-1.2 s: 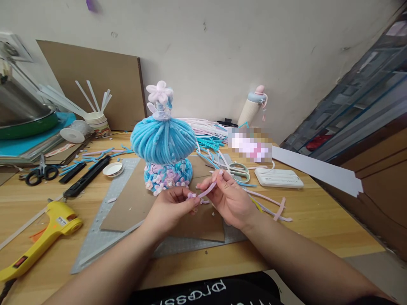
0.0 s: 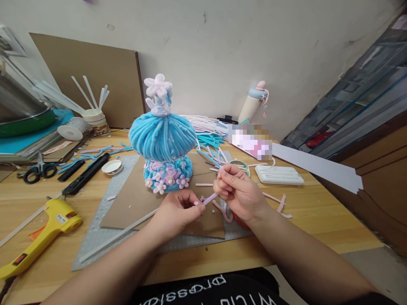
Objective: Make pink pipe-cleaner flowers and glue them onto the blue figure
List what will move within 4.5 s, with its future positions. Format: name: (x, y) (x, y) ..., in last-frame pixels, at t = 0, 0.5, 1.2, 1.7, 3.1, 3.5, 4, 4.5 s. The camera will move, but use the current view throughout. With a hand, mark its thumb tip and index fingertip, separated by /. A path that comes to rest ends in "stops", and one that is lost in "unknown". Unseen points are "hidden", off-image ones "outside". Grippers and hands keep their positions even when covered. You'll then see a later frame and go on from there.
pink pipe-cleaner flower: (202, 202) (191, 187) (195, 193) (195, 192) (197, 193) (199, 199) (197, 193) (200, 200)
left hand: (206, 206)/(199, 210) (198, 190)/(192, 185) (199, 192)/(194, 195) (198, 191)/(196, 193) (198, 190)/(196, 193) (202, 200)/(200, 200) (199, 192)/(196, 193) (203, 202)/(201, 203)
right hand: (221, 171)/(225, 178) (217, 169)/(216, 171) (200, 202)/(189, 186) (201, 198)/(195, 193) (204, 200)/(200, 201) (204, 199)/(209, 208) (204, 198)/(202, 202) (202, 200)/(209, 204)

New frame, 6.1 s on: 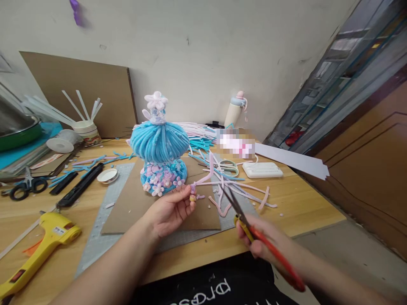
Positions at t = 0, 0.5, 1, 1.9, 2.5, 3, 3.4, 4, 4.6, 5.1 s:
pink pipe-cleaner flower: (193, 188) (205, 202) (204, 204) (203, 198) (192, 188) (193, 192) (198, 193) (198, 193) (196, 190) (194, 195)
red and yellow handled scissors: (248, 229) (228, 230) (224, 231) (220, 190) (221, 179) stops
left hand: (191, 188)/(192, 189) (210, 201)/(202, 206) (210, 203)/(204, 206) (206, 198)/(203, 197) (193, 191)/(194, 188) (195, 194)/(197, 192) (196, 195)/(201, 194) (195, 193)/(200, 192) (195, 188)/(195, 190) (192, 194)/(194, 195)
right hand: (255, 241)/(241, 238) (222, 235)/(223, 247) (215, 222)/(222, 245) (220, 193)/(225, 194) (192, 188)/(194, 191) (197, 191)/(196, 196) (196, 189)/(199, 194) (197, 192)/(200, 197) (198, 190)/(197, 198) (200, 194)/(199, 201)

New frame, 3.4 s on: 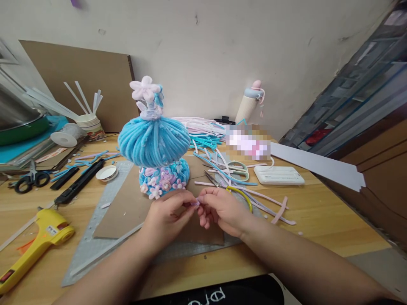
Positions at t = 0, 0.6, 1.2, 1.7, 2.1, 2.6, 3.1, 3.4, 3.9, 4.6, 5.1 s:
pink pipe-cleaner flower: (197, 203) (197, 204) (196, 200) (194, 204) (192, 202) (194, 204) (194, 200) (195, 201) (196, 203) (193, 197) (192, 196)
left hand: (195, 205)/(201, 205) (193, 204)/(199, 204) (195, 198)/(194, 200) (191, 203)/(193, 204) (192, 197)/(193, 199) (191, 200)/(193, 204) (191, 198)/(193, 205) (193, 200)/(194, 206) (196, 200)/(194, 208) (195, 196)/(194, 200) (191, 198)/(189, 200)
right hand: (196, 198)/(199, 204) (196, 203)/(199, 209) (197, 201)/(197, 209) (201, 204)/(199, 212) (197, 203)/(196, 213) (196, 202)/(198, 213) (192, 199)/(193, 200) (194, 200)/(194, 203) (195, 203)/(196, 207) (194, 198)/(195, 201) (199, 202)/(198, 198)

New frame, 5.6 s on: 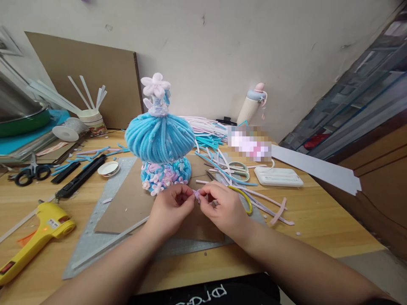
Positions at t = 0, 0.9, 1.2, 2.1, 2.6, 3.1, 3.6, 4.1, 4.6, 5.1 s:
pink pipe-cleaner flower: (196, 194) (201, 198) (204, 203) (199, 195) (195, 193) (195, 194) (196, 195) (194, 190) (197, 198) (196, 199)
left hand: (195, 196)/(194, 199) (199, 198)/(198, 203) (203, 204)/(200, 209) (195, 196)/(197, 201) (200, 194)/(199, 196) (199, 195)/(197, 201) (202, 198)/(198, 202) (198, 193)/(196, 194) (199, 193)/(198, 198) (200, 193)/(197, 202)
right hand: (203, 197)/(200, 199) (203, 194)/(200, 199) (202, 199)/(201, 203) (201, 194)/(201, 197) (205, 197)/(197, 198) (201, 199)/(197, 199) (202, 199)/(204, 206) (196, 194)/(201, 199) (203, 196)/(199, 200) (202, 200)/(197, 203)

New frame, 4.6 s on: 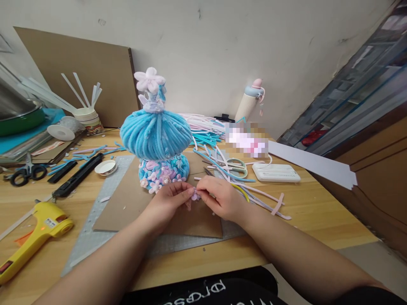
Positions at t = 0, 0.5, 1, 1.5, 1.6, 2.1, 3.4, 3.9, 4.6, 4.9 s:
left hand: (196, 189)/(196, 195) (197, 190)/(194, 199) (197, 193)/(194, 197) (197, 192)/(195, 196) (197, 193)/(195, 198) (197, 191)/(195, 203) (197, 193)/(195, 199) (197, 199)/(195, 204) (196, 190)/(192, 203) (198, 194)/(195, 202)
right hand: (200, 192)/(197, 196) (200, 197)/(194, 200) (199, 197)/(199, 205) (195, 193)/(199, 197) (196, 193)/(198, 197) (200, 198)/(198, 204) (199, 196)/(197, 201) (197, 198)/(201, 204) (199, 198)/(196, 202) (200, 198)/(205, 207)

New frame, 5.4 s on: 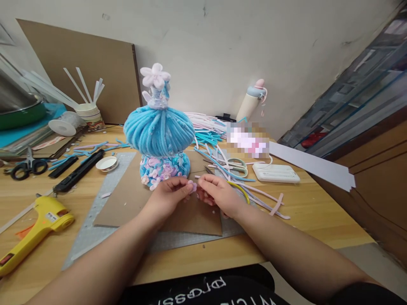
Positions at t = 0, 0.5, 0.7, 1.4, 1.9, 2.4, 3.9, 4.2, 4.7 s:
pink pipe-cleaner flower: (193, 186) (195, 187) (194, 190) (194, 198) (195, 185) (196, 190) (197, 196) (196, 197) (197, 183)
left hand: (196, 185)/(193, 193) (197, 187)/(193, 191) (199, 188)/(197, 187) (197, 194)/(193, 200) (195, 184)/(194, 189) (197, 192)/(194, 198) (193, 195)/(194, 198) (193, 194)/(194, 199) (196, 191)/(195, 193)
right hand: (197, 184)/(200, 192) (196, 188)/(197, 188) (194, 190)/(196, 192) (194, 196)/(196, 199) (196, 183)/(200, 187) (195, 189)/(202, 200) (195, 188)/(198, 201) (194, 189)/(196, 201) (197, 183)/(200, 190)

